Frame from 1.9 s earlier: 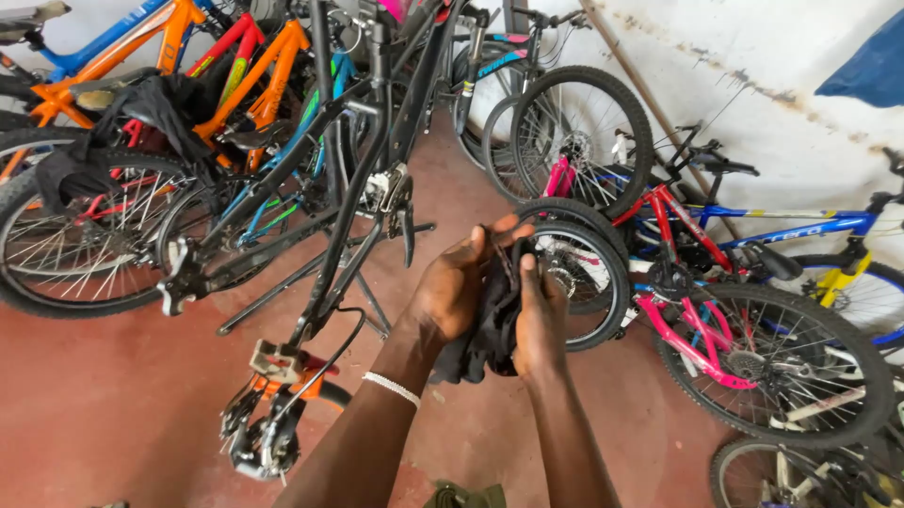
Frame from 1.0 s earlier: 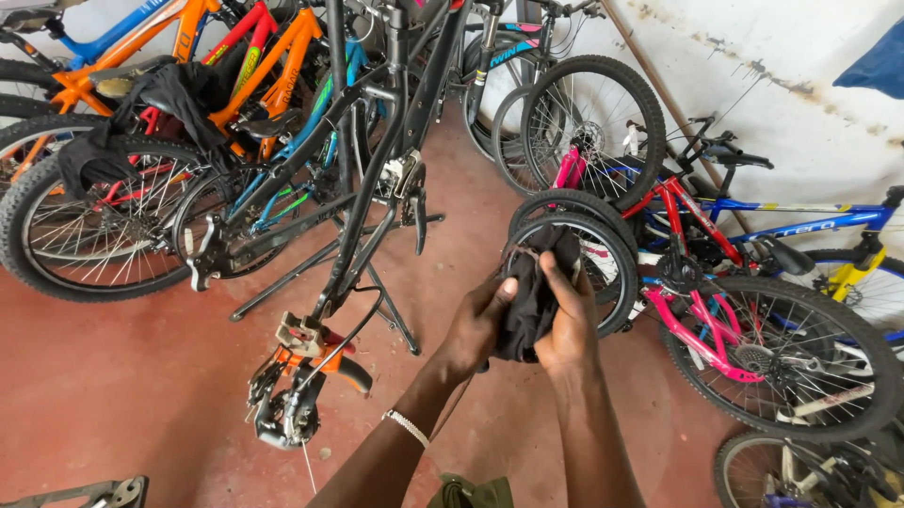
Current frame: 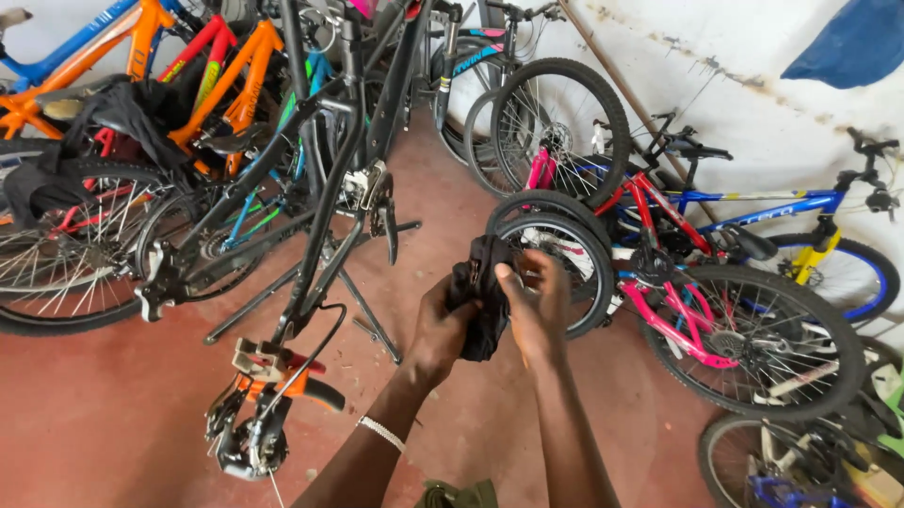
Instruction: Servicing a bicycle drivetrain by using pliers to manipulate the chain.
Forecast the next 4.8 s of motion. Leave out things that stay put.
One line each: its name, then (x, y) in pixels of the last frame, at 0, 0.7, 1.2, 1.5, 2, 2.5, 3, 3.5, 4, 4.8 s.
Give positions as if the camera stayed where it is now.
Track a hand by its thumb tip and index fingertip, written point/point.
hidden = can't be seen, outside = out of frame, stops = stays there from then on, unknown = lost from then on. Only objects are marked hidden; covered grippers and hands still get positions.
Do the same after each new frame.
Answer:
black cloth rag: (483, 296) (485, 339) (486, 336) (469, 335) (429, 348) (456, 303) (481, 268) (509, 279) (492, 295) (469, 288)
bicycle chain: (475, 272) (483, 294) (472, 320) (468, 320) (478, 295) (490, 362) (477, 303) (511, 320) (497, 324) (468, 340)
left hand: (488, 298)/(486, 297) (485, 326)/(492, 318) (461, 305)/(466, 302) (432, 316)/(445, 310) (383, 324)/(397, 330) (410, 288)/(423, 278) (458, 269)/(468, 264) (491, 271)/(504, 263) (461, 285)/(475, 283) (444, 285)/(456, 295)
right hand: (503, 266)/(526, 254) (499, 294)/(485, 284) (483, 298)/(482, 288) (478, 312)/(471, 307) (486, 268)/(492, 271) (480, 288)/(480, 296) (474, 308)/(482, 308) (514, 327)/(520, 330) (516, 354)/(522, 345) (451, 313)/(458, 330)

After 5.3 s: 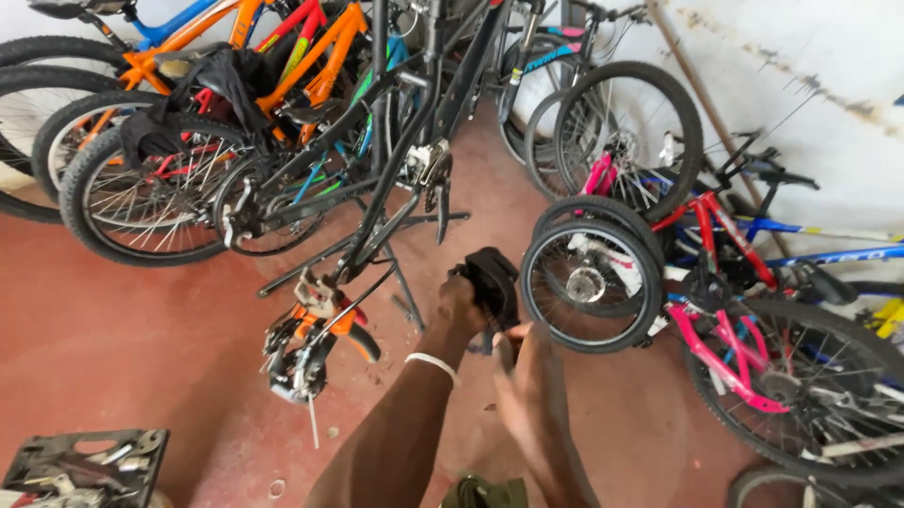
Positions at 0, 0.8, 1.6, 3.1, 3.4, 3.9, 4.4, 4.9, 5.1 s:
black cloth rag: (489, 286) (504, 291) (489, 330) (500, 277) (482, 270) (499, 267) (493, 283) (497, 327) (496, 317)
bicycle chain: (494, 329) (483, 368) (433, 445) (488, 299) (484, 316) (479, 387) (449, 404) (513, 405) (523, 372)
left hand: (466, 280)/(482, 266) (489, 282)/(494, 278) (466, 325)/(475, 309) (467, 266)/(481, 261) (470, 248)/(484, 246) (475, 254)/(485, 254) (480, 273)/(485, 270) (469, 300)/(475, 298) (455, 310)/(449, 299)
right hand: (499, 347)/(509, 339) (521, 293)/(509, 296) (518, 256)/(514, 279) (498, 314)/(493, 333) (491, 338)/(484, 345) (495, 305)/(505, 307) (505, 280)/(504, 301) (508, 262)/(524, 275) (520, 253)/(530, 267)

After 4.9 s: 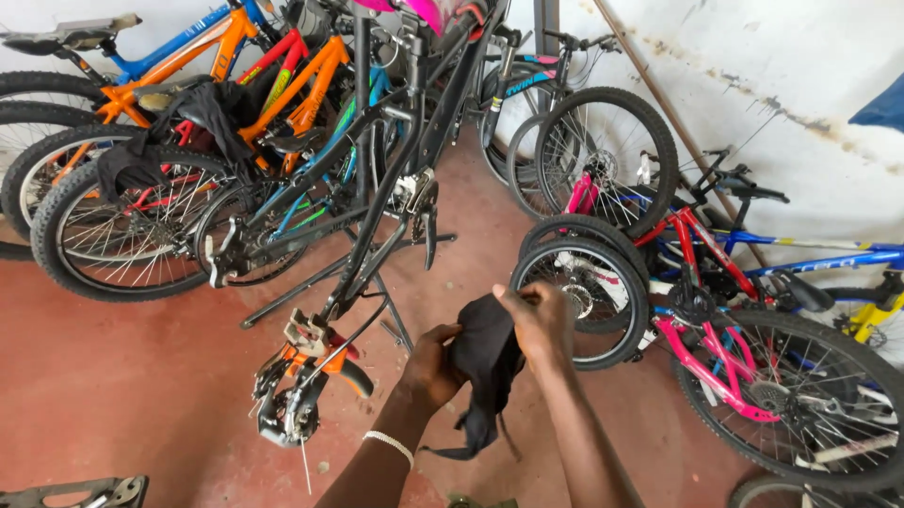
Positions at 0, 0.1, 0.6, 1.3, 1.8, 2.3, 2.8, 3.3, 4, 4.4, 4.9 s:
black cloth rag: (487, 356) (485, 344) (463, 343) (451, 333) (453, 327) (436, 322) (463, 301) (452, 311) (427, 325) (474, 308) (479, 313)
bicycle chain: (507, 435) (515, 398) (510, 384) (502, 361) (478, 400) (456, 433) (465, 420) (475, 427) (505, 410) (486, 401) (469, 426)
left hand: (458, 329)/(463, 325) (443, 339)/(437, 327) (432, 334)/(433, 314) (431, 325)/(449, 301) (450, 324)/(470, 308) (430, 317)/(429, 310) (454, 310)/(459, 300) (456, 296)/(461, 290) (427, 323)/(430, 318) (466, 302)/(481, 298) (463, 315)/(470, 300)
right hand: (495, 291)/(512, 302) (506, 280)/(517, 293) (495, 288)/(503, 295) (499, 277)/(501, 294) (474, 298)/(474, 320) (453, 346)/(456, 360) (468, 329)/(474, 344) (468, 323)/(490, 328) (509, 312)/(514, 311) (489, 313)/(496, 305) (462, 344)/(484, 362)

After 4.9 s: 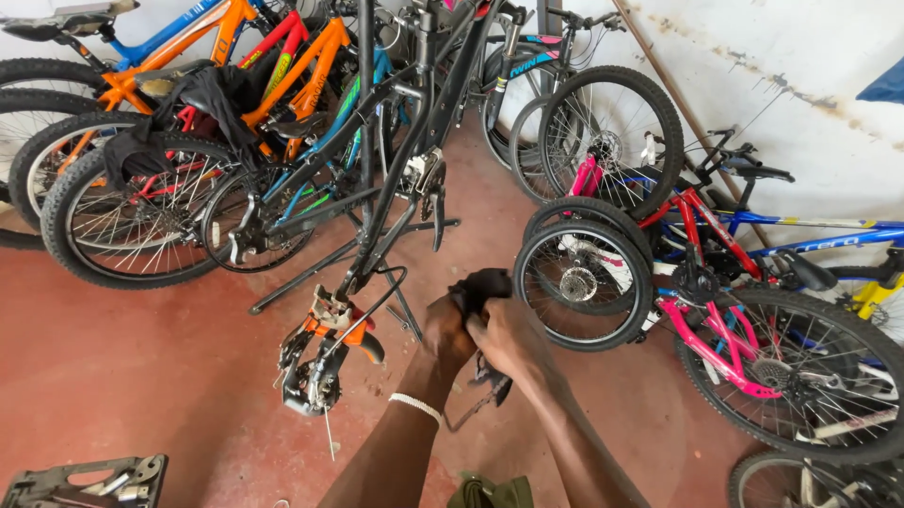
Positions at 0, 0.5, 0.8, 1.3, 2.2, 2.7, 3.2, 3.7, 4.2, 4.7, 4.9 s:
black cloth rag: (483, 294) (419, 311) (420, 317) (495, 281) (444, 294) (449, 396) (411, 430) stops
bicycle chain: (473, 402) (494, 396) (544, 373) (509, 362) (500, 390) (509, 321) (528, 263) (513, 249) (524, 209) (546, 223) (543, 250)
left hand: (467, 296)/(474, 282) (410, 305)/(403, 304) (409, 314)/(407, 311) (469, 280)/(489, 275) (434, 283)/(441, 282) (470, 325)/(471, 310) (504, 269)/(506, 243) (512, 263)/(495, 225) (546, 271)/(532, 242) (537, 226)/(541, 189) (542, 231)/(552, 201)
right hand: (467, 322)/(488, 340) (485, 353)/(499, 362) (547, 325)/(552, 336) (503, 314)/(513, 311) (494, 350)/(503, 360) (535, 291)/(535, 295) (558, 230)/(552, 237) (559, 228)/(552, 227) (563, 193)/(549, 192) (573, 224)/(552, 209) (566, 238)/(546, 228)

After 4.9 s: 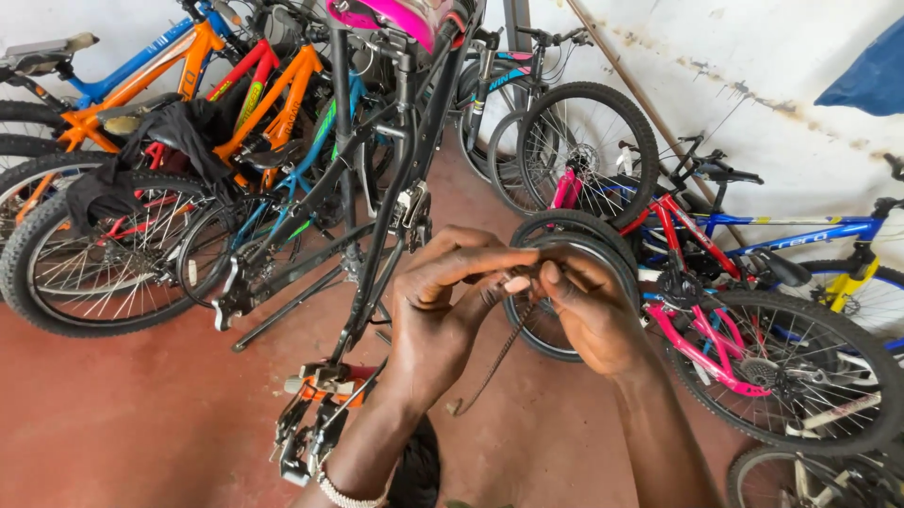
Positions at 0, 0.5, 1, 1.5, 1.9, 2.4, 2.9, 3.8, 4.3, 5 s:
bicycle chain: (525, 289) (481, 384) (377, 442) (364, 449) (380, 428) (437, 402) (387, 369) (429, 345) (443, 416) (461, 442)
orange-handled pliers: (339, 387) (339, 387) (325, 393) (311, 386) (294, 380) (319, 303) (343, 192) (461, 202) (476, 251) (508, 293)
red-handled pliers: (350, 373) (350, 373) (346, 376) (334, 376) (322, 352) (304, 315) (347, 229) (438, 252) (464, 330) (453, 344)
left hand: (522, 277)/(530, 248) (403, 275)/(428, 257) (308, 391)/(340, 350) (339, 392)/(347, 365) (365, 327)/(361, 306) (316, 230)/(342, 229) (340, 93)/(391, 91) (479, 194)/(484, 218) (499, 228)/(499, 241) (521, 283)/(525, 276)
right hand: (548, 271)/(528, 261) (479, 306)/(467, 318) (362, 405)/(357, 369) (355, 409)/(361, 363) (366, 356)/(368, 335) (468, 321)/(459, 325) (398, 225)/(371, 234) (471, 227)/(460, 246) (507, 277)/(475, 294) (494, 318)/(479, 335)

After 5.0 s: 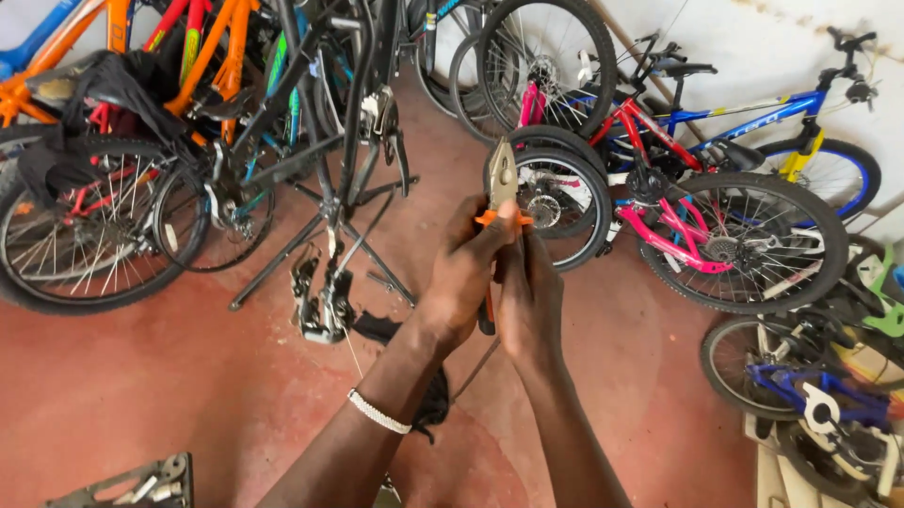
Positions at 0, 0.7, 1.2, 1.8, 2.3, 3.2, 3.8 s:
bicycle chain: (477, 367) (481, 367) (486, 327) (486, 337) (475, 299) (449, 204) (411, 214)
orange-handled pliers: (501, 219) (454, 261) (464, 225) (455, 213) (424, 301) stops
red-handled pliers: (464, 290) (447, 311) (444, 256) (441, 206) (416, 307) stops
left hand: (512, 208)/(514, 204) (457, 239)/(468, 247) (463, 204)/(462, 209) (449, 189)/(440, 184) (449, 270)/(471, 260) (466, 203)/(470, 195) (363, 152)/(372, 147)
right hand: (490, 249)/(477, 270) (459, 272)/(450, 278) (468, 232)/(473, 224) (472, 232)/(483, 214) (473, 264)/(466, 255) (457, 178)/(449, 176) (421, 176)/(423, 175)

